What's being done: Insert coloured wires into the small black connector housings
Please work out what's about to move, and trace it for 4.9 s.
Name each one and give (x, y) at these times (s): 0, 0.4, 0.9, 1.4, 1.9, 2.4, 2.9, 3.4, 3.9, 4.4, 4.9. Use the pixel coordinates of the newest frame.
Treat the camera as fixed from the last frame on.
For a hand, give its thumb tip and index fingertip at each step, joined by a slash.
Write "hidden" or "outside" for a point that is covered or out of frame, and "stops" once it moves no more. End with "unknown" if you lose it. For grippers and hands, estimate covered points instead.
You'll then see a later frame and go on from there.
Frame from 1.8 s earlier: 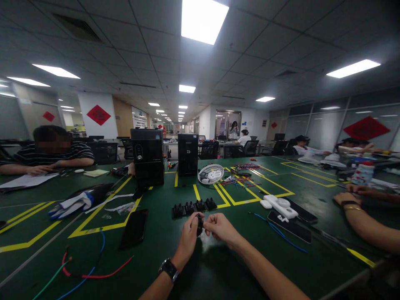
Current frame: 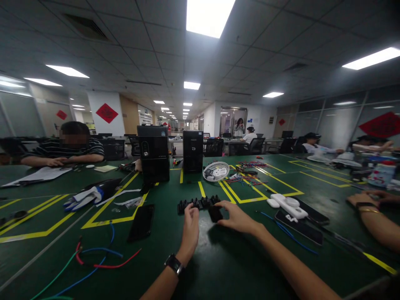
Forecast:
black connector housing: (215, 213) (226, 198) (254, 194) stops
black connector housing: (182, 208) (182, 208) (182, 208) (190, 205) (221, 200) (211, 207) (198, 214) (199, 216) (201, 215) stops
blue wire: (267, 216) (267, 216) (264, 211) (261, 207) (256, 205) (250, 203) (205, 211) (206, 213) (209, 213) (208, 213) hidden
left hand: (195, 208)/(194, 203) (192, 212)/(188, 205) (199, 215)/(199, 204) (192, 208)/(187, 197) (221, 205)/(216, 193) (215, 212)/(207, 202) (208, 219)/(198, 205) (206, 225)/(202, 209) (201, 216)/(198, 206) (196, 211)/(194, 208) (201, 213)/(199, 210)
right hand: (220, 223)/(215, 206) (229, 203)/(222, 191) (265, 216)/(264, 214) (263, 211)/(260, 210) (269, 208)/(265, 205) (249, 198)/(243, 197) (210, 212)/(204, 207) (210, 214)/(204, 210) (211, 214)/(206, 211) (210, 214)/(205, 213) (208, 217)/(203, 211)

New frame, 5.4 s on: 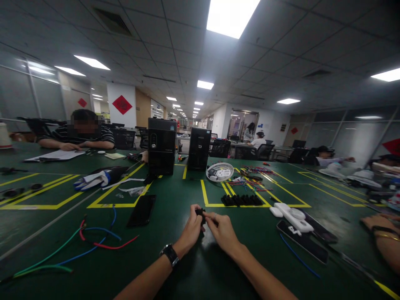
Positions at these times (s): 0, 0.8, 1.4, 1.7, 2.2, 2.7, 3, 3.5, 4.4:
black connector housing: (201, 217) (195, 217) (184, 214) (195, 218) (197, 207) (186, 204) (180, 202) stops
black connector housing: (227, 200) (227, 200) (227, 200) (227, 200) (227, 200) (227, 200) (227, 200) (228, 201) (190, 214)
blue wire: hidden hidden hidden (140, 218) (120, 228) stops
blue wire: (298, 257) (298, 257) (298, 257) (298, 257) (298, 257) (298, 257) (288, 238) (256, 229) (200, 213)
left hand: (201, 215)/(201, 211) (188, 203)/(191, 206) (181, 203)/(180, 203) (190, 205)/(193, 205) (185, 199)/(184, 196) (194, 207)/(195, 192) (202, 213)/(208, 209) (211, 223)/(215, 214) (185, 200)/(190, 200)
right hand: (207, 218)/(201, 213) (203, 219)/(199, 220) (208, 216)/(207, 217) (141, 205)/(148, 192) (196, 218)/(194, 202) (216, 196)/(191, 206) (285, 235)/(286, 238) (233, 207)/(237, 203) (203, 215)/(197, 208)

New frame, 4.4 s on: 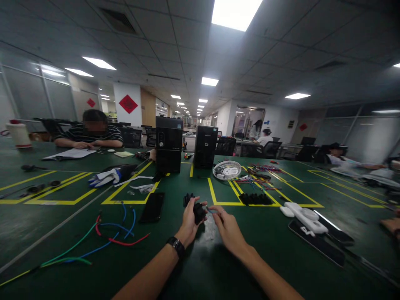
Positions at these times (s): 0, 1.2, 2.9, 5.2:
black connector housing: (199, 212) (205, 218) (198, 214) (203, 200)
green and yellow wire: (53, 263) (53, 263) (53, 263) outside
blue wire: (211, 212) (209, 217) (129, 236) hidden
left hand: (195, 198)/(200, 198) (202, 202)/(205, 206) (191, 196)/(200, 202) (83, 250)/(106, 221)
right hand: (214, 213)/(208, 207) (212, 224)/(202, 217) (192, 226)/(190, 202) unknown

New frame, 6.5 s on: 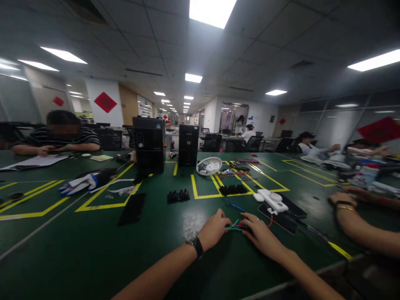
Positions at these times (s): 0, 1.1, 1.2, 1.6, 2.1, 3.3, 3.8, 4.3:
black connector housing: (224, 190) (225, 189) (227, 190) (231, 189) (221, 191) (180, 205) stops
red wire: (253, 228) (254, 226) (254, 226) (254, 226) (266, 222) (254, 223) stops
green and yellow wire: (234, 229) (231, 226) (231, 226) (231, 226) (227, 220) (210, 206) (211, 208) (212, 210)
green wire: (235, 223) hidden hidden hidden hidden (245, 207) stops
left hand: (227, 232)/(233, 228) (228, 193)/(223, 185) (231, 194)/(226, 185) (232, 193)/(228, 189) (224, 196)/(219, 188) (177, 200)/(179, 197) stops
right hand: (244, 232)/(238, 227) (250, 192)/(244, 192) (249, 195)/(244, 194) (238, 217)/(237, 211) (239, 214)/(239, 215) (212, 224)/(206, 221) (190, 204)/(188, 203) (187, 204)/(183, 202)

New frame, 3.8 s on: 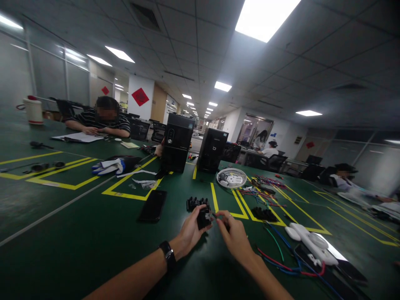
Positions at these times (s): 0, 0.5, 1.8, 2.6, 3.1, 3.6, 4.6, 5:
black connector housing: (204, 218) (206, 220) (213, 223) (212, 235) (204, 225) (218, 207) stops
black connector housing: (259, 213) (259, 213) (259, 213) (259, 213) (259, 213) (259, 213) (224, 211) (207, 229)
green and yellow wire: (241, 234) (243, 238) (252, 230) (171, 230) (111, 230) stops
left hand: (200, 207)/(205, 206) (203, 210)/(206, 208) (207, 213)/(207, 212) (212, 219)/(215, 222) (200, 211)/(203, 211) (202, 210)/(204, 211) (209, 214)/(210, 212) (208, 217)/(212, 218)
right hand: (219, 222)/(215, 220) (215, 222)/(210, 216) (217, 226)/(214, 225) (199, 192)/(198, 191) (193, 232)/(193, 210) (224, 214)/(217, 198) (224, 221)/(229, 205) (263, 251)/(259, 244)

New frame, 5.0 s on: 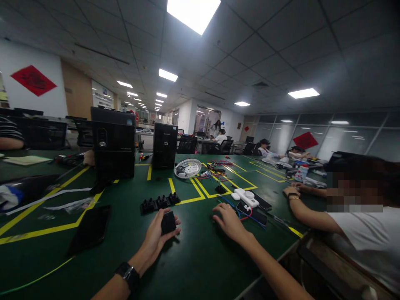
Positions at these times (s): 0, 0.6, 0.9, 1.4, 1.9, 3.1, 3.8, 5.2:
black connector housing: (168, 223) (165, 219) (166, 221) (167, 220) (169, 222) (167, 220) (177, 228) (186, 194)
red wire: (244, 218) (220, 225) (205, 229) (204, 227) (206, 228) (205, 233) (17, 293) (17, 293)
left hand: (164, 211)/(169, 210) (160, 210)/(165, 209) (161, 210)/(166, 211) (164, 211)/(168, 210) (167, 212)/(170, 211) (153, 211)/(163, 210) (167, 213)/(178, 212) (182, 212)/(181, 210)
right hand: (214, 217)/(211, 214) (199, 207)/(196, 207) (173, 218)/(168, 217) (175, 219)/(170, 212) (177, 222)/(168, 212) (184, 236)/(181, 241) (79, 258)/(89, 239) (217, 187)/(218, 185)

